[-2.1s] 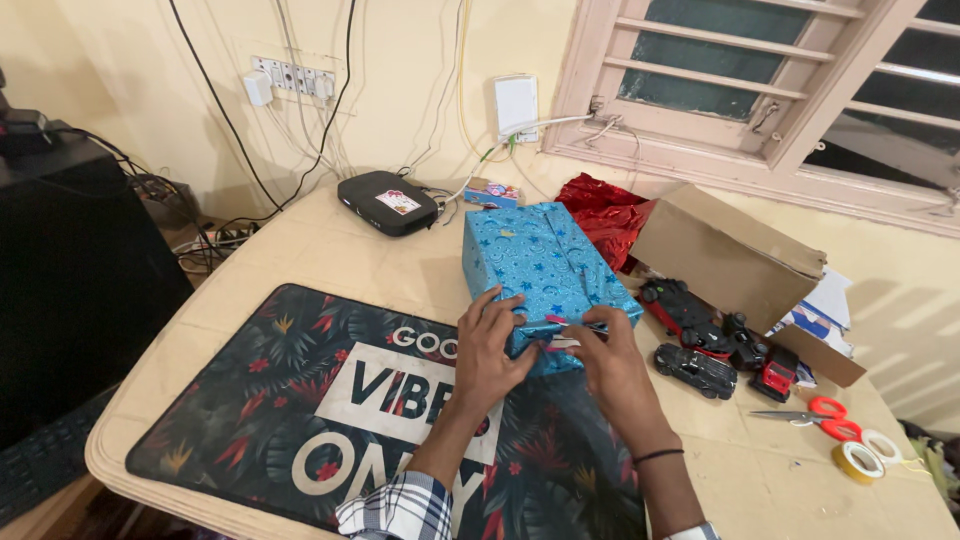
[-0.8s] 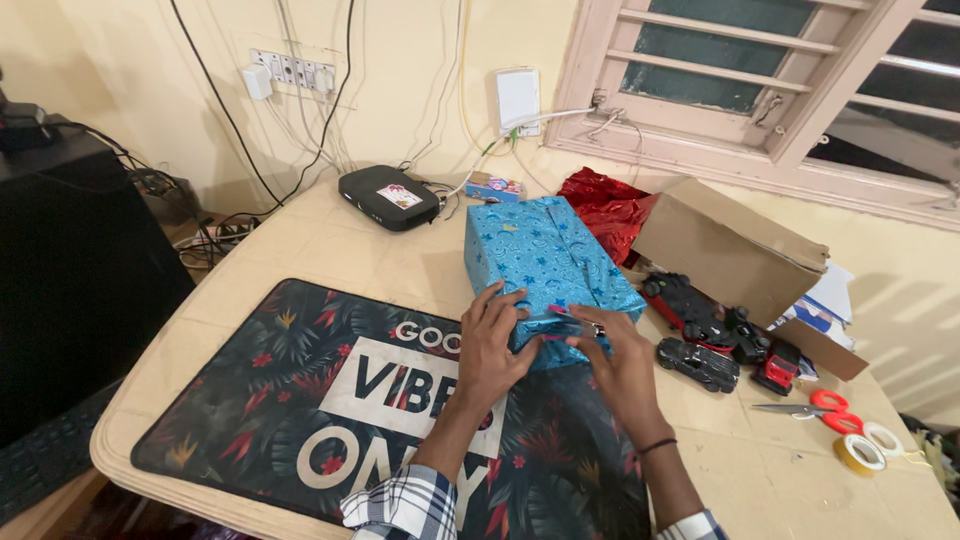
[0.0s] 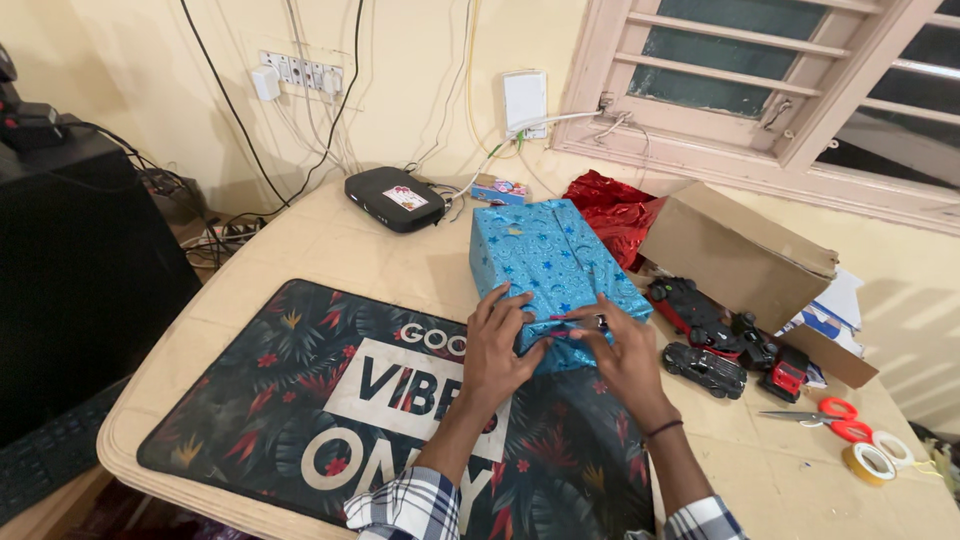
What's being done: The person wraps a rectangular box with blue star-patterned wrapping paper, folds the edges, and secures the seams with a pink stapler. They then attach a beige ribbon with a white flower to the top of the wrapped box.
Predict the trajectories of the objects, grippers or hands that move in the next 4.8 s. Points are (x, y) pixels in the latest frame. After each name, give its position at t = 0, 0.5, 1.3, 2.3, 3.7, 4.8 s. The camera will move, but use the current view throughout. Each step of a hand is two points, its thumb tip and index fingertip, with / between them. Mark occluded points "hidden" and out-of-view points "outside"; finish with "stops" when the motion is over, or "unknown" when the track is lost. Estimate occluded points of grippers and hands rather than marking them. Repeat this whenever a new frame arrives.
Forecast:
box wrapped in blue star-patterned paper: (555, 278) (553, 279) (563, 280) (575, 278) (582, 322) (565, 308)
pink stapler: (576, 326) (655, 323) (660, 350) (620, 345) (674, 372) (687, 357)
left hand: (546, 342)/(531, 322) (546, 342)/(530, 322) (554, 343)/(589, 325) (595, 361)/(589, 305) (613, 387)/(602, 344) (597, 373)/(598, 335)
right hand: (582, 328)/(579, 314) (657, 333)/(662, 311) (644, 366)/(645, 339) (610, 338)/(615, 344) (627, 361)/(655, 336) (661, 356)/(693, 349)

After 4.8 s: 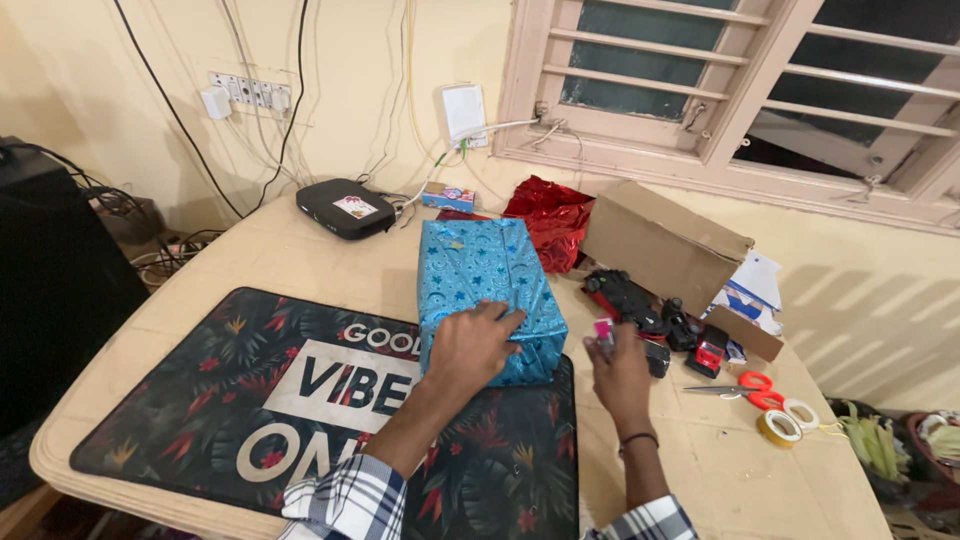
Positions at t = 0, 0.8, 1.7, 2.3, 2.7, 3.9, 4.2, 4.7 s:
pink stapler: (606, 336) (575, 354) (557, 368) (565, 364) (552, 365) (542, 361) (543, 355) (546, 353)
right hand: (583, 337)/(611, 329) (576, 355)/(578, 343) (558, 380)/(552, 361) (537, 368)/(562, 357) (534, 372)/(554, 354) (548, 366)/(552, 353) (549, 359)/(553, 352) (553, 357)/(577, 318)

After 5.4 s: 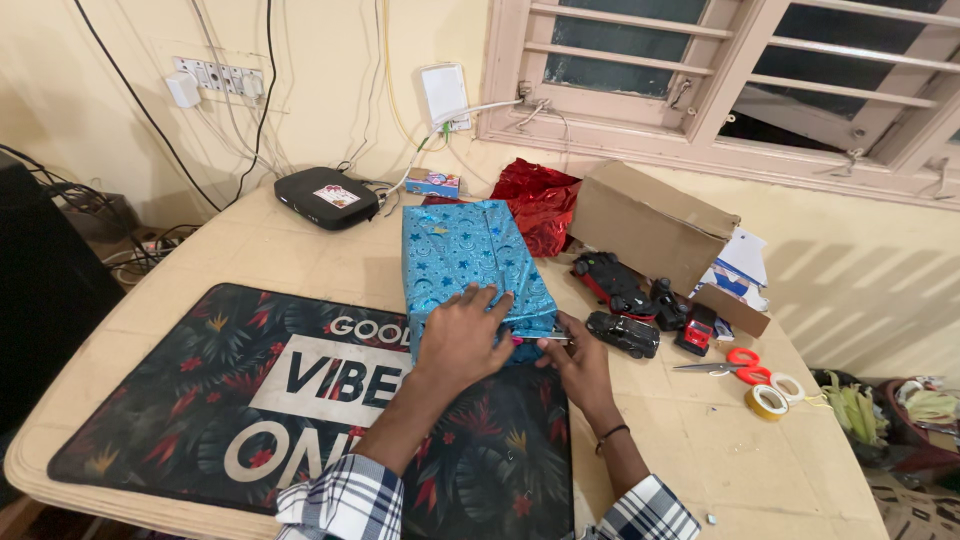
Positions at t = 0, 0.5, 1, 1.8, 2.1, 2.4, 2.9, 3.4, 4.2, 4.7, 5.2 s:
pink stapler: (540, 339) (539, 336) (541, 333) (546, 341) (565, 337) (580, 324) (613, 313) (586, 322) (503, 379) (480, 361) (487, 350)
left hand: (508, 333)/(507, 295) (518, 340)/(504, 293) (516, 337)/(500, 294) (519, 354)/(504, 295) (516, 340)/(504, 295) (513, 326)/(505, 294) (512, 324)/(510, 287) (477, 348)/(422, 286) (496, 431)/(471, 385) (430, 328)/(406, 310) (472, 333)/(464, 302)
right hand: (540, 341)/(551, 314) (540, 337)/(548, 314) (539, 335)/(548, 316) (546, 346)/(552, 319) (572, 342)/(568, 324) (590, 333)/(584, 319) (639, 320)/(610, 315) (599, 329)/(588, 335) (505, 381)/(505, 358) (491, 366)/(492, 348) (490, 355)/(494, 335)

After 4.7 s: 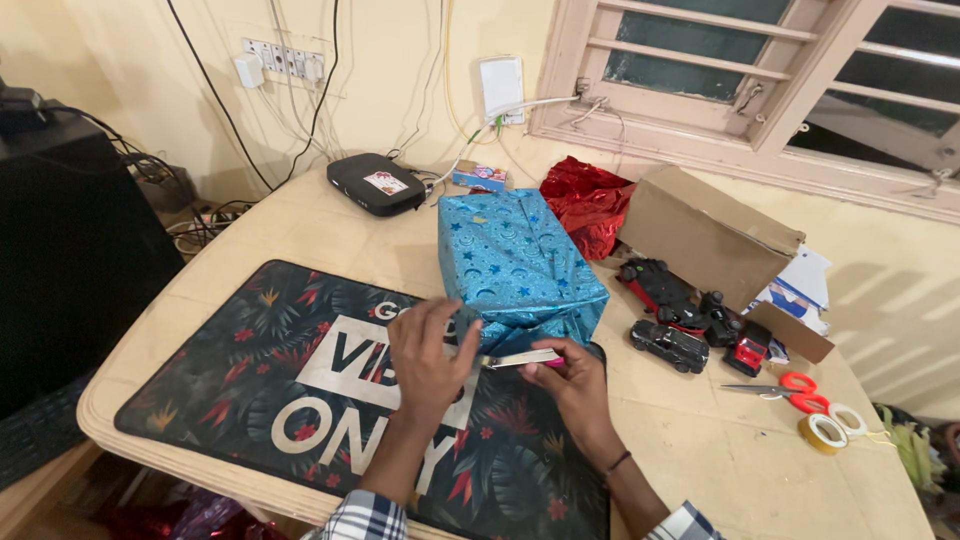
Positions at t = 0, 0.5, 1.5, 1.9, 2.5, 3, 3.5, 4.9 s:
pink stapler: (521, 360) (528, 349) (527, 337) (526, 337) (526, 335) (526, 333) (524, 329) (523, 352)
left hand: (478, 322)/(457, 302) (517, 331)/(512, 300) (511, 323)/(512, 306) (512, 321)/(512, 305) (521, 330)/(513, 303) (529, 329)/(512, 307) (534, 324)/(512, 306) (511, 323)/(513, 307)
right hand: (531, 366)/(534, 348) (532, 355)/(536, 335) (525, 340)/(542, 332) (524, 337)/(539, 333) (528, 335)/(537, 332) (530, 337)/(597, 310) (529, 329)/(618, 298) (529, 359)/(543, 352)

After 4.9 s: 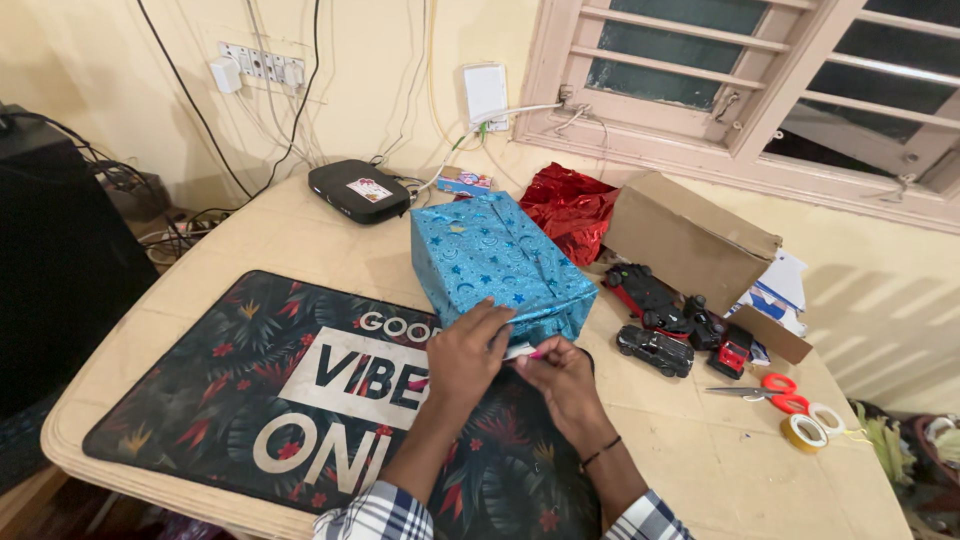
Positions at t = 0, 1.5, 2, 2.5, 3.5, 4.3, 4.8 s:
box wrapped in blue star-patterned paper: (499, 270) (503, 264) (503, 266) (503, 264) (506, 273) (508, 274) (522, 276)
pink stapler: (518, 354) (525, 332) (519, 332) (524, 335) (619, 383) (598, 378) (572, 359)
left hand: (507, 325)/(508, 309) (508, 344)/(500, 307) (506, 343)/(501, 317) (505, 346)/(499, 305) (510, 345)/(440, 269) (545, 364)/(466, 299) (487, 334)/(487, 291)
right hand: (524, 361)/(538, 354) (524, 334)/(543, 325) (520, 331)/(549, 328) (524, 337)/(530, 332) (625, 329)/(629, 327) (583, 324)/(588, 302) (537, 338)/(552, 309)

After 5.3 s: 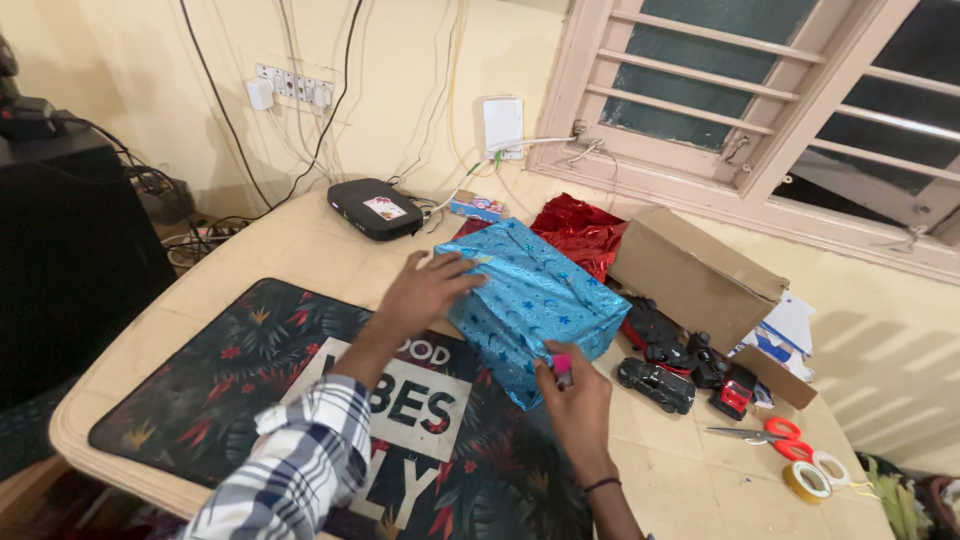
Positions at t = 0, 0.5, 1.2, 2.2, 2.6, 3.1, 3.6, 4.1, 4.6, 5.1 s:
box wrapped in blue star-patterned paper: (530, 306) (543, 309) (560, 332) (559, 338) (557, 334) (550, 331) (555, 331) (546, 330) (549, 329) (545, 335)
pink stapler: (562, 374) (616, 372) (662, 402) (558, 395) (554, 389) (673, 395) (669, 400) (630, 377) (623, 373) (636, 379)
left hand: (459, 295)/(484, 279) (462, 308)/(489, 290) (511, 343)/(520, 324) (499, 361)/(498, 327) (460, 292)/(457, 284) (434, 292)/(441, 291) (542, 376)/(533, 353) (516, 345)/(511, 343) (524, 358)/(525, 345) (516, 373)/(515, 338)
right hand: (537, 361)/(549, 345) (593, 359)/(602, 340) (663, 362)/(672, 341) (537, 391)/(548, 353) (538, 381)/(544, 346) (653, 353)/(670, 349) (647, 354)/(665, 341) (609, 362)/(614, 356) (610, 362)/(613, 357) (623, 376)/(629, 366)

